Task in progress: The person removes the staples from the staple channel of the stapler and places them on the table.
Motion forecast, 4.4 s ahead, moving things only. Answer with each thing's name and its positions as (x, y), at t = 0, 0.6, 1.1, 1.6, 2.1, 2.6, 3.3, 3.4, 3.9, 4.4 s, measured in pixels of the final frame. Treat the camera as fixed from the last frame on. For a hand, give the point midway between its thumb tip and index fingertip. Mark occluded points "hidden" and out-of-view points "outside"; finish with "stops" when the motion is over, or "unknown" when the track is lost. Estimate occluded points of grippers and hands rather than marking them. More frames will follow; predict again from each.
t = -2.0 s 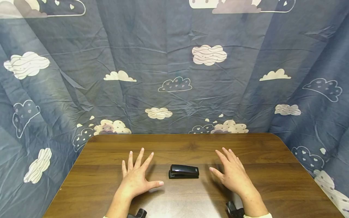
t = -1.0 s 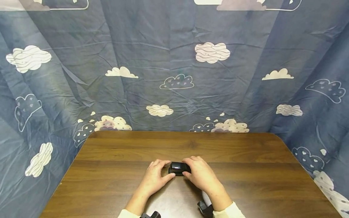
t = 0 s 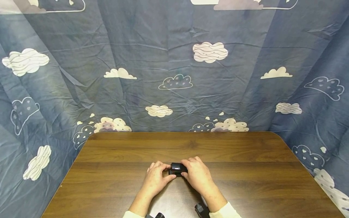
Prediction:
right hand: (186, 167) (187, 166) (187, 167) (188, 166) (189, 166) (190, 165) (193, 165) (193, 165) (194, 164) (196, 164)

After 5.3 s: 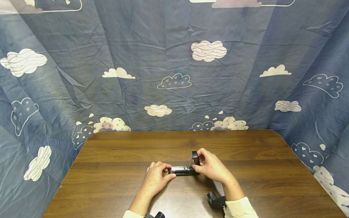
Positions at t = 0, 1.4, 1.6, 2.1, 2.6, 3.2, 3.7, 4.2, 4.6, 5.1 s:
right hand: (199, 162) (206, 163) (208, 162) (213, 164) (215, 168) (214, 166) (199, 164) (190, 171) stops

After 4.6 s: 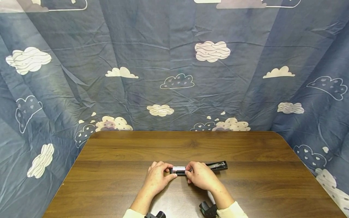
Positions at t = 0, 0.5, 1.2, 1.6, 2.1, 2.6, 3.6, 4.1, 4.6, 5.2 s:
silver staple strip: (183, 168) (183, 168) (182, 168) (182, 168) (183, 167) (180, 187) (185, 187) stops
right hand: (190, 171) (190, 171) (189, 170) (189, 169) (190, 167) (188, 184) (194, 186) (196, 185) (192, 181) (186, 172)

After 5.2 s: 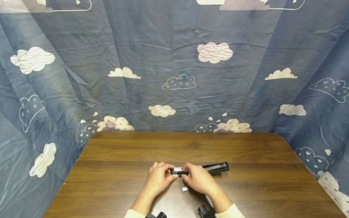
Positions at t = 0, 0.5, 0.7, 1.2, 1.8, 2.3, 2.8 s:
silver staple strip: (178, 169) (178, 169) (178, 169) (179, 169) (180, 170) (179, 185) (179, 188)
right hand: (188, 173) (186, 172) (185, 171) (187, 168) (188, 170) (186, 181) (185, 183)

